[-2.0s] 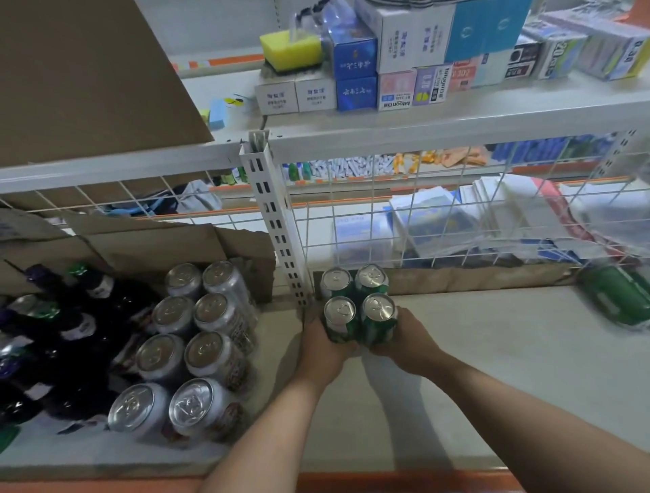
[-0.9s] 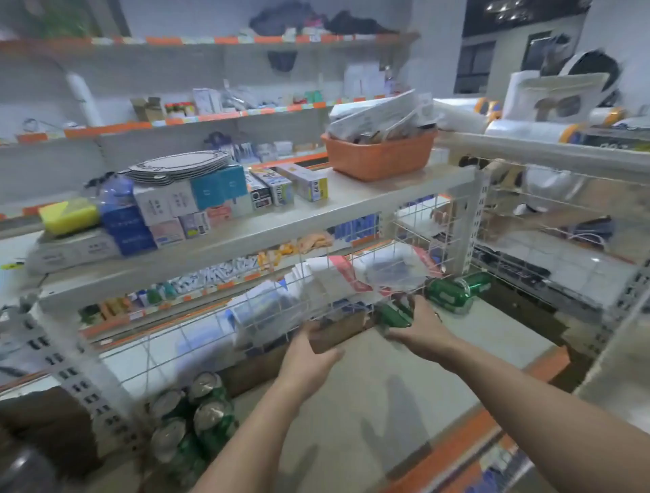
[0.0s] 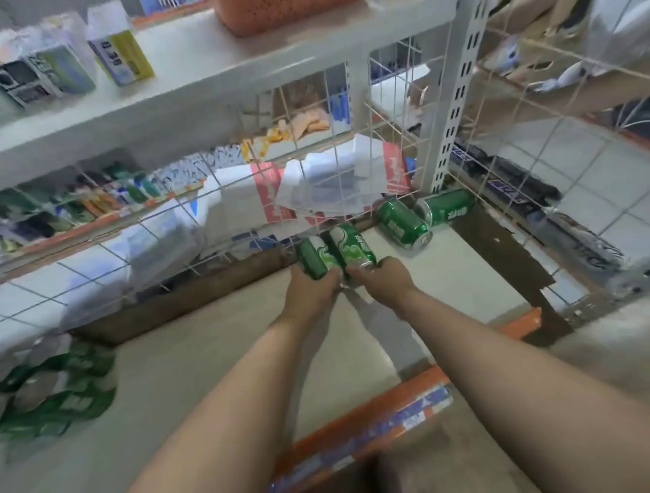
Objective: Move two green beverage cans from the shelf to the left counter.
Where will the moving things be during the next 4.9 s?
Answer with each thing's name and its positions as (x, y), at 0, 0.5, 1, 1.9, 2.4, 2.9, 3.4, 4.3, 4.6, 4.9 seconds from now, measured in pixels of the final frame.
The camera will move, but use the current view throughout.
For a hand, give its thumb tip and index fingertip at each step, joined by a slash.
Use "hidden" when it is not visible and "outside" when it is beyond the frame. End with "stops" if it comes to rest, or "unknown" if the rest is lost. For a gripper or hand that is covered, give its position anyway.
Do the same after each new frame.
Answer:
green beverage can: (318, 259) (301, 282) (296, 278) (111, 371) outside outside (4, 461) outside outside hidden
green beverage can: (352, 248) (353, 249) (332, 246) (172, 328) (29, 449) (56, 433) (53, 436) (29, 454) stops
left hand: (338, 268)/(322, 268) (305, 262)/(283, 251) (313, 290)/(277, 249) (141, 371)/(112, 354) outside (22, 488)/outside (19, 486)/(12, 449) outside (160, 354)/(157, 300) (340, 282)/(323, 248)
right hand: (346, 266)/(365, 279) (354, 249)/(360, 239) (324, 254)/(328, 222) (149, 364)/(169, 314) outside/(21, 441) (46, 478)/(53, 448) (41, 480)/(54, 458) (1, 394)/(105, 334) (260, 314)/(323, 283) (420, 280)/(467, 255)

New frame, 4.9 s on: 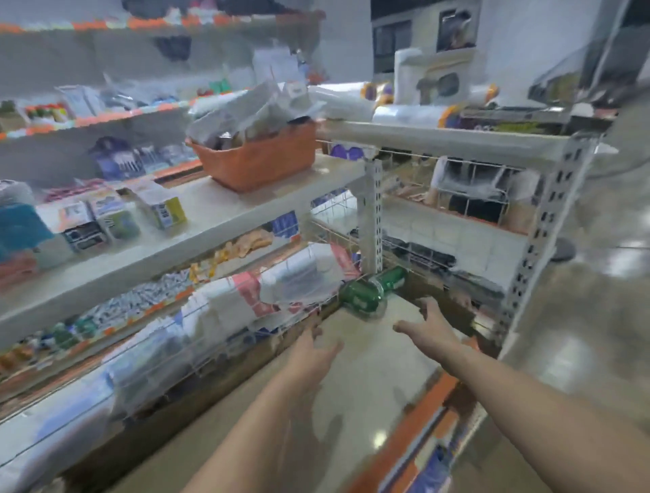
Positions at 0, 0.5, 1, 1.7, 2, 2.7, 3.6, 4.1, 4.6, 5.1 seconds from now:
green beverage can: (363, 298) (363, 298) (359, 299) (344, 310) (339, 312) (319, 318) outside outside outside outside
green beverage can: (388, 281) (388, 281) (389, 281) (383, 296) (381, 299) (363, 303) outside outside outside outside
left hand: (338, 338)/(317, 320) (369, 293)/(355, 291) (384, 295)/(351, 302) (361, 298)/(346, 301) (367, 315)/(339, 295) (344, 321)/(332, 314) outside outside outside outside
right hand: (391, 326)/(414, 304) (389, 287)/(395, 289) (381, 275)/(394, 289) (382, 316)/(384, 292) (371, 317)/(378, 296) (353, 325)/(352, 304) outside outside outside outside

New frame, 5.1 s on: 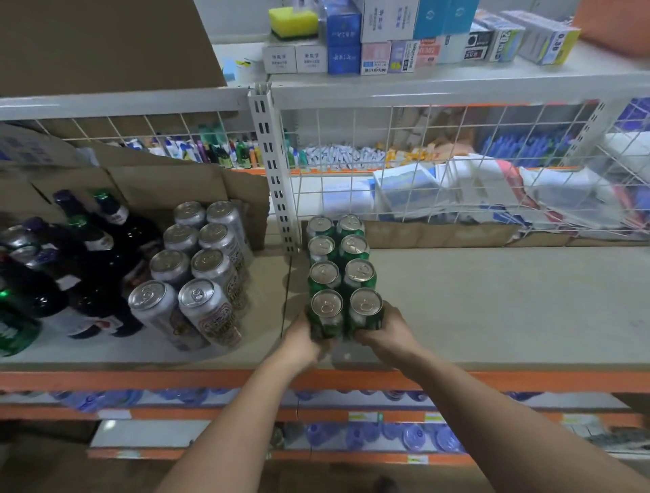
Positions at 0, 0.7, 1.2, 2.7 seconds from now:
right hand: (357, 339)/(355, 321) (351, 339)/(351, 323) (353, 339)/(352, 324) (343, 344)/(366, 314)

